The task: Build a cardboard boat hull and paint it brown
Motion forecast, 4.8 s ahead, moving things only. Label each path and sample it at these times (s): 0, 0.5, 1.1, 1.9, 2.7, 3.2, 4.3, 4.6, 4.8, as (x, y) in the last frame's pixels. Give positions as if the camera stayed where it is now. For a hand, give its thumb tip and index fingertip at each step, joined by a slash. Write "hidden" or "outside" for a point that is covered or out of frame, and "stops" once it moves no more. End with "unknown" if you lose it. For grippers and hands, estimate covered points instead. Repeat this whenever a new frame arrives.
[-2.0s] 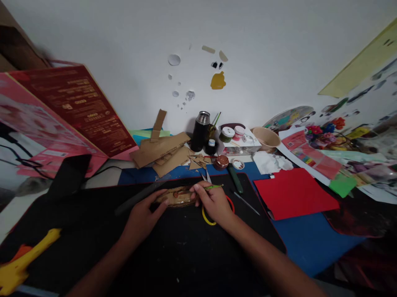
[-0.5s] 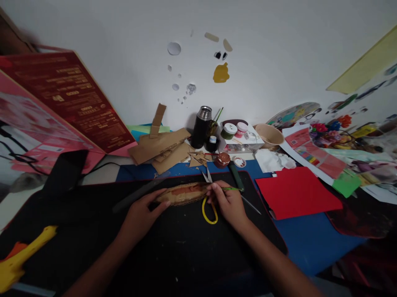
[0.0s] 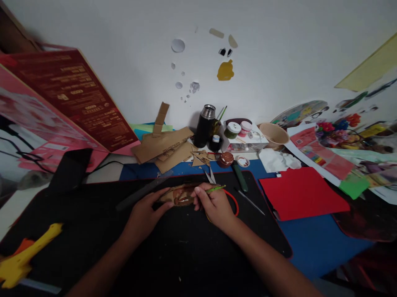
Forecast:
green-handled paintbrush: (205, 192) (204, 189) (201, 187) (213, 190) (232, 186) (229, 189) (222, 190) (232, 189) (220, 191)
right hand: (195, 187)/(191, 198) (195, 185)/(191, 197) (196, 181)/(190, 193) (207, 184)/(202, 196) (226, 179)/(220, 190) (222, 183)/(216, 193) (216, 184)/(210, 196) (224, 182)/(218, 194) (212, 185)/(205, 197)

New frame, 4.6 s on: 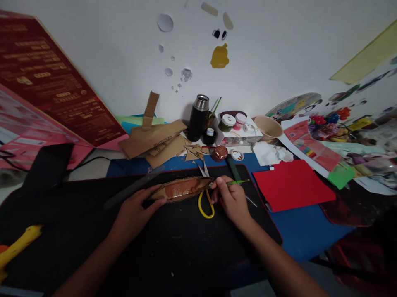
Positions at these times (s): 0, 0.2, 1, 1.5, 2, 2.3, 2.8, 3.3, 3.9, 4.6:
green-handled paintbrush: (226, 184) (214, 186) (208, 190) (221, 187) (216, 186) (204, 190) (207, 187) (198, 189) (199, 187) (191, 185)
right hand: (218, 177)/(212, 189) (206, 181)/(198, 193) (200, 184)/(193, 196) (213, 180)/(207, 191) (208, 180)/(203, 191) (196, 184)/(190, 197) (198, 182)/(192, 195) (189, 184)/(184, 197) (191, 181)/(186, 194) (181, 180)/(175, 193)

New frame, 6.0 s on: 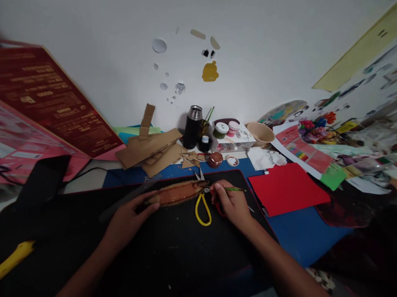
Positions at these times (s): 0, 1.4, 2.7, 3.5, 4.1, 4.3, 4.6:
cardboard boat hull: (177, 194) (161, 191) stops
green-handled paintbrush: (223, 190) (212, 192) (219, 188) (208, 191) (213, 188) (219, 188) (224, 189)
left hand: (159, 201)/(156, 192) (156, 197)/(153, 177) (155, 199)/(152, 177) (156, 196)/(152, 177) stops
right hand: (216, 184)/(211, 193) (204, 185)/(198, 195) (214, 181)/(208, 192) (203, 185)/(198, 194) (208, 183)/(203, 192) (214, 181)/(208, 191) (219, 181)/(213, 191)

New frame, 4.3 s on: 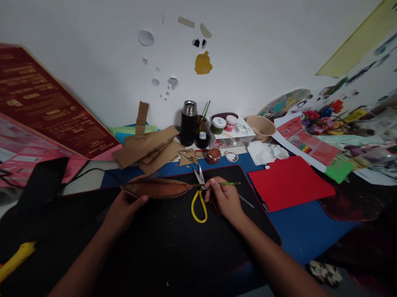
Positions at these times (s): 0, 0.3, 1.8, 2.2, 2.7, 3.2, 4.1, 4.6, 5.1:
cardboard boat hull: (157, 188) (159, 188) (157, 190) (156, 189) (161, 196) (170, 216) (164, 225) (162, 225) (156, 226)
green-handled paintbrush: (216, 185) (222, 185) (200, 183) (197, 181) (195, 179) (184, 182) (185, 181) (184, 182) (184, 178)
left hand: (152, 192)/(148, 176) (152, 192)/(148, 175) (153, 198)/(150, 176) (152, 198)/(149, 175) (148, 198)/(150, 185) (145, 196)/(163, 185) (146, 191)/(165, 191) (148, 191)/(166, 192) (147, 188)/(169, 185)
right hand: (211, 179)/(205, 188) (216, 178)/(210, 188) (192, 177)/(187, 191) (187, 177)/(183, 190) (186, 172)/(184, 186) (171, 175)/(167, 190) (173, 176)/(167, 191) (173, 176)/(168, 188) (175, 172)/(168, 184)

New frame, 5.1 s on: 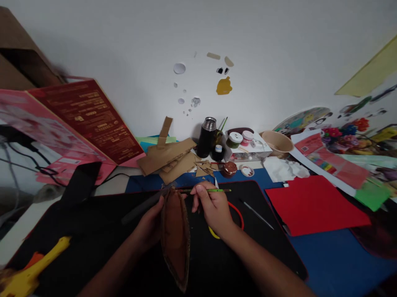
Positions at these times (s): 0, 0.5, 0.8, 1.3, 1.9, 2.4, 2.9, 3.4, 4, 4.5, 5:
cardboard boat hull: (176, 236) (182, 239) (182, 234) (186, 231) (182, 224) (184, 227) (181, 223) (181, 224) (180, 223) (179, 221) (178, 224)
green-handled paintbrush: (205, 191) (207, 189) (210, 196) (212, 198) (212, 203) (210, 198) (213, 200) (206, 202) (206, 197) (209, 202) (207, 194)
left hand: (168, 196)/(187, 196) (169, 199)/(184, 198) (168, 199)/(181, 195) (171, 200)/(182, 195) (174, 201)/(179, 194) (177, 202)/(182, 196) (172, 199)/(178, 196) stops
right hand: (198, 184)/(189, 195) (200, 182)/(192, 195) (203, 190)/(195, 200) (204, 191)/(195, 201) (205, 196)/(198, 208) (203, 192)/(196, 203) (208, 193)/(200, 204) (198, 196)/(192, 207) (201, 190)/(193, 203) (204, 195)/(199, 208) (202, 187)/(196, 199)

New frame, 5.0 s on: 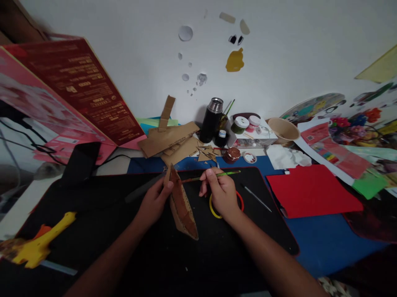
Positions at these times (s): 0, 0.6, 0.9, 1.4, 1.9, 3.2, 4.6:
right hand: (207, 169)/(200, 181) (208, 172)/(201, 184) (208, 173)/(201, 186) (208, 173)/(201, 185) (205, 176)/(197, 189) stops

